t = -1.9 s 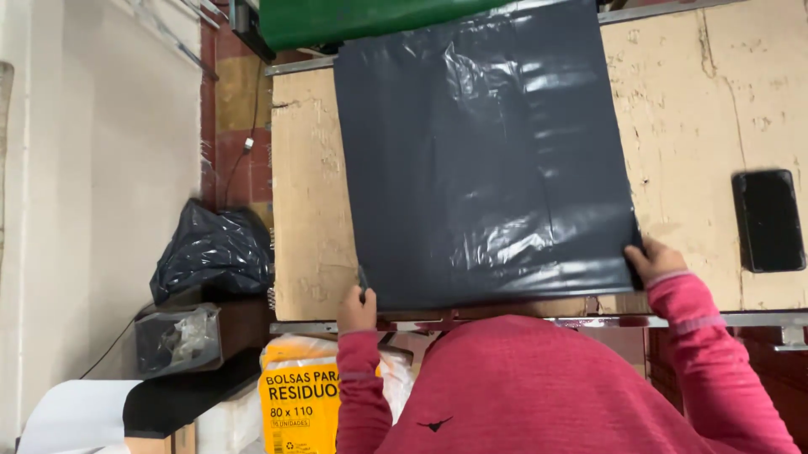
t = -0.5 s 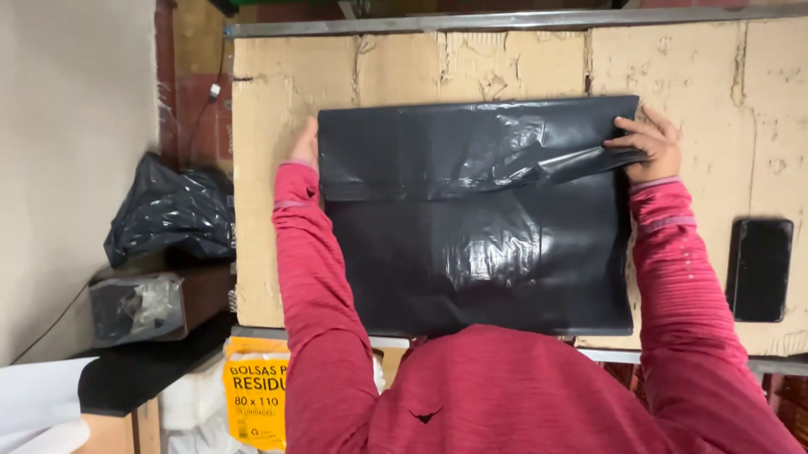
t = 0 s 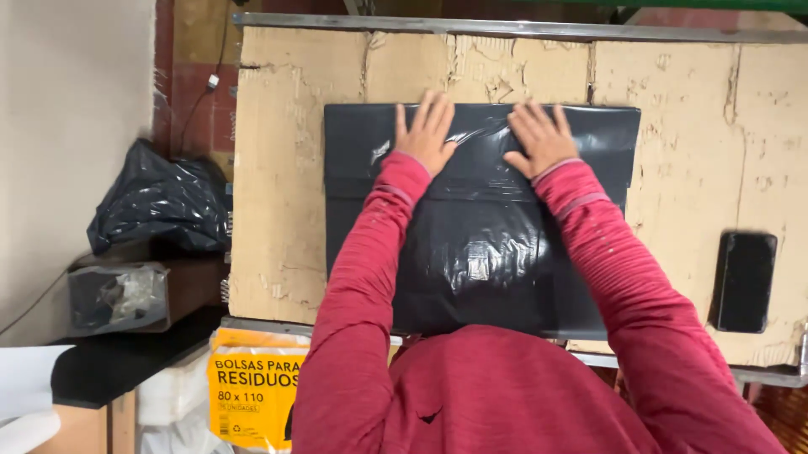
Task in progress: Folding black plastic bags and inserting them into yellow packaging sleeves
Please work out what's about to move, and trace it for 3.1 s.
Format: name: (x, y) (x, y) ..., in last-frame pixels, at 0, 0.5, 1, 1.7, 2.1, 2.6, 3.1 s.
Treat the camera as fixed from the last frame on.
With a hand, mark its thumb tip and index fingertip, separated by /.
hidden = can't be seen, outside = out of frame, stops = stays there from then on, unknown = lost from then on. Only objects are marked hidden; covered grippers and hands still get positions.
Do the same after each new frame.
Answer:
black plastic bag: (480, 217) (477, 193) (479, 228) (483, 231) (488, 232) (496, 268) (544, 240)
left hand: (449, 142)/(445, 102) (347, 91)/(343, 83) (343, 277)/(353, 275) (439, 227)/(419, 185) (396, 290)/(401, 267) (457, 242)/(459, 251) (466, 227)/(455, 231)
right hand: (509, 152)/(514, 113) (644, 96)/(642, 92) (617, 288)/(618, 287) (513, 214)/(541, 176) (480, 273)/(493, 231) (460, 343)/(454, 326) (520, 301)/(526, 296)

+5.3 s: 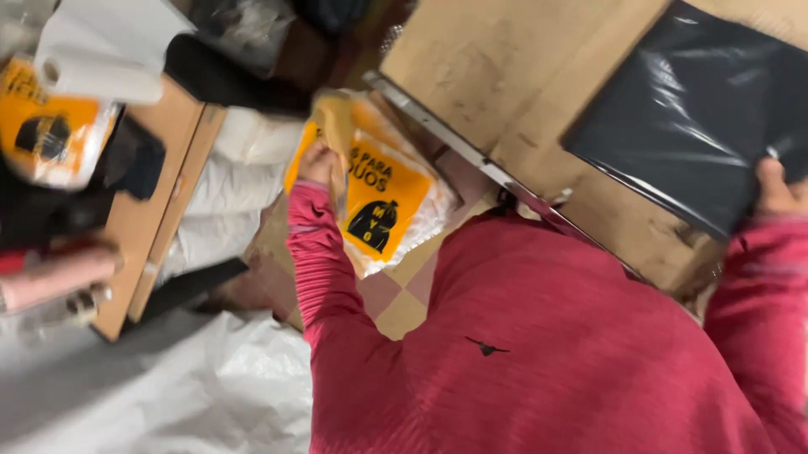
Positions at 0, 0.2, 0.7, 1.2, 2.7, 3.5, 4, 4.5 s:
black plastic bag: (701, 120) (708, 140) (678, 244) (701, 171) hidden hidden hidden hidden
yellow printed packaging sleeve: (331, 141) (370, 48) outside outside (769, 117) (757, 200) outside outside
left hand: (334, 157)/(338, 144) (442, 54)/(442, 28) (700, 66)/(698, 68) (601, 82)/(607, 72) (600, 185)/(626, 182) (630, 275)/(632, 284) (678, 292)/(676, 299) (642, 250)/(645, 257)
right hand: (767, 155)/(786, 146) (761, 182)/(791, 166) (728, 294)/(726, 283) (742, 228)/(730, 231) (712, 249)/(703, 250) (745, 239)/(733, 226) outside outside

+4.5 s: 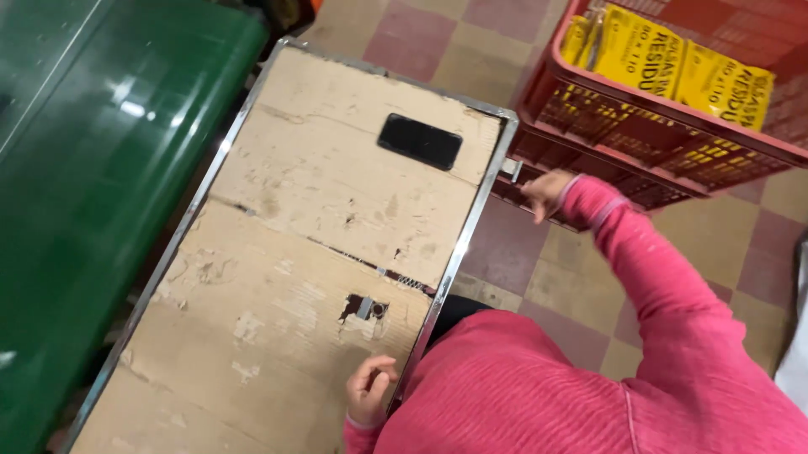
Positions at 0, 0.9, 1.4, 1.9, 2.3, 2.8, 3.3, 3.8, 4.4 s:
left hand: (384, 372)/(391, 362) (304, 385)/(297, 377) (303, 375)/(303, 379) (309, 372)/(308, 379) (307, 374)/(307, 380) (307, 373)/(307, 379) (295, 384)/(304, 390) (240, 321)/(242, 320) (105, 311)/(131, 290)
right hand: (523, 199)/(534, 213) (326, 280)/(316, 255) (325, 273)/(314, 247) stops

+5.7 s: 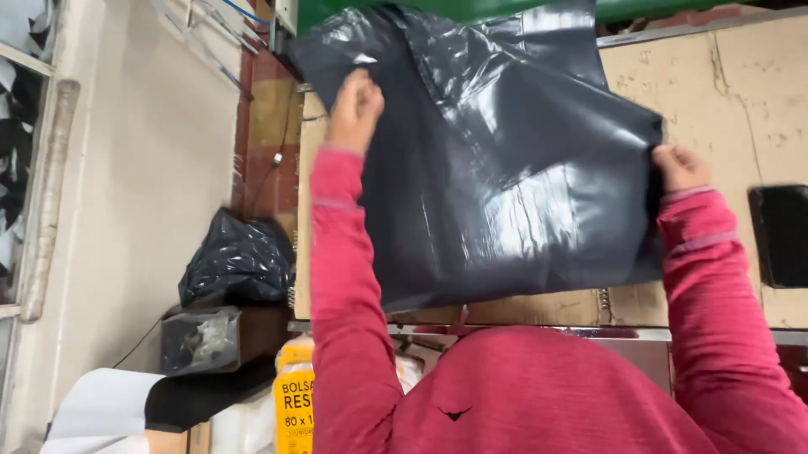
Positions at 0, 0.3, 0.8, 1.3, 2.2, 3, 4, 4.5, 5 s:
black plastic bag: (492, 164) (503, 149) (505, 147) (516, 139) (516, 175) (538, 144) (544, 174) (546, 180) (554, 231)
left hand: (375, 98)/(366, 83) (388, 272)/(377, 289) (435, 232)/(413, 217) (513, 168)/(498, 134) (369, 154)/(367, 153) (383, 129)/(384, 124) (512, 198)/(500, 159) (444, 247)/(445, 233) (490, 210)/(494, 236)
right hand: (659, 154)/(656, 158) (646, 235)/(653, 249) (607, 246)/(618, 236) (574, 81)/(605, 56) (635, 158)/(611, 135) (665, 82)/(663, 86) (517, 181)/(539, 149) (528, 230)/(537, 190) (526, 291)/(517, 278)

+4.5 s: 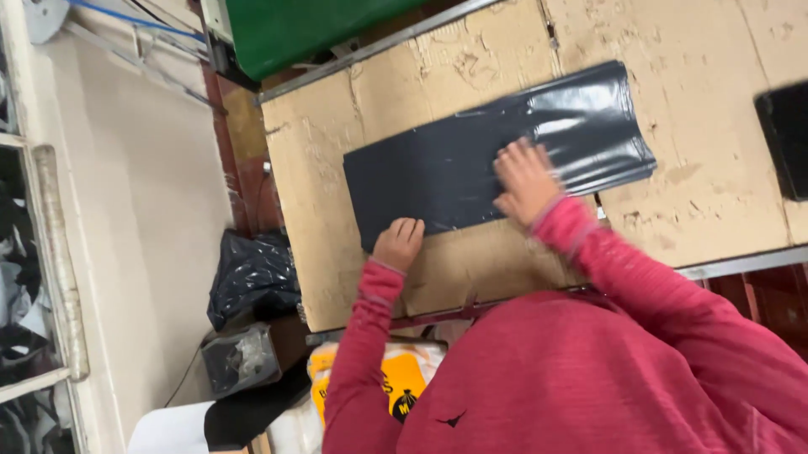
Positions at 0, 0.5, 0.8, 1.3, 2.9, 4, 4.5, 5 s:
black plastic bag: (499, 158) (515, 205) (535, 164) (549, 164) hidden (552, 196) (472, 216) (479, 230)
yellow printed packaging sleeve: (385, 388) (385, 388) (385, 388) (385, 388) (301, 406) (387, 136) (379, 136) (415, 162)
left hand: (425, 236)/(423, 221) (462, 188)/(473, 213) (465, 185)/(458, 192) (495, 151)/(477, 145) (332, 394)/(324, 388) (441, 207)/(429, 179) (404, 226)/(392, 210) (426, 262)/(423, 240)
right hand: (506, 200)/(505, 156) (518, 262)/(507, 250) (538, 226)/(541, 216) (592, 187)/(615, 181) unknown

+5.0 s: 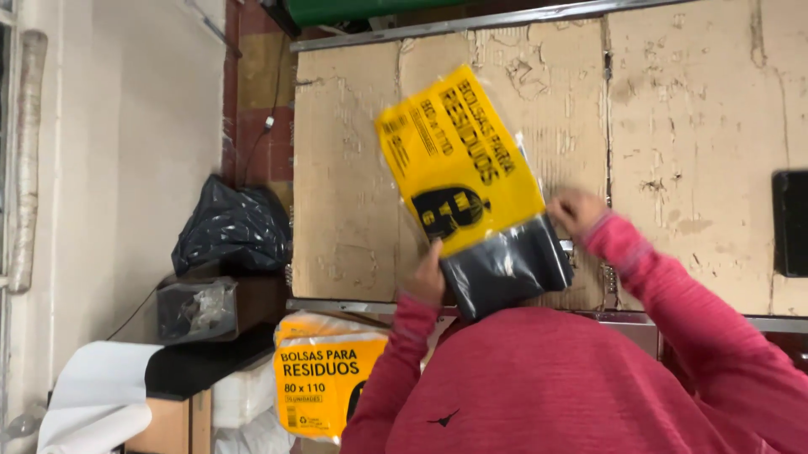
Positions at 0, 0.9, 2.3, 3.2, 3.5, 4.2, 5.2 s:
yellow printed packaging sleeve: (461, 164) (516, 162) outside hidden hidden hidden hidden
left hand: (437, 264)/(441, 242) (487, 264)/(497, 259) (516, 279)/(521, 280) (489, 236)/(498, 229) (485, 233)/(492, 236) (509, 242)/(506, 242) (446, 198)/(484, 193)
right hand: (547, 211)/(552, 216) (542, 253)/(524, 264) outside (519, 217)/(510, 203) (535, 195)/(525, 188) (514, 242)/(512, 209) (487, 273)/(494, 216)

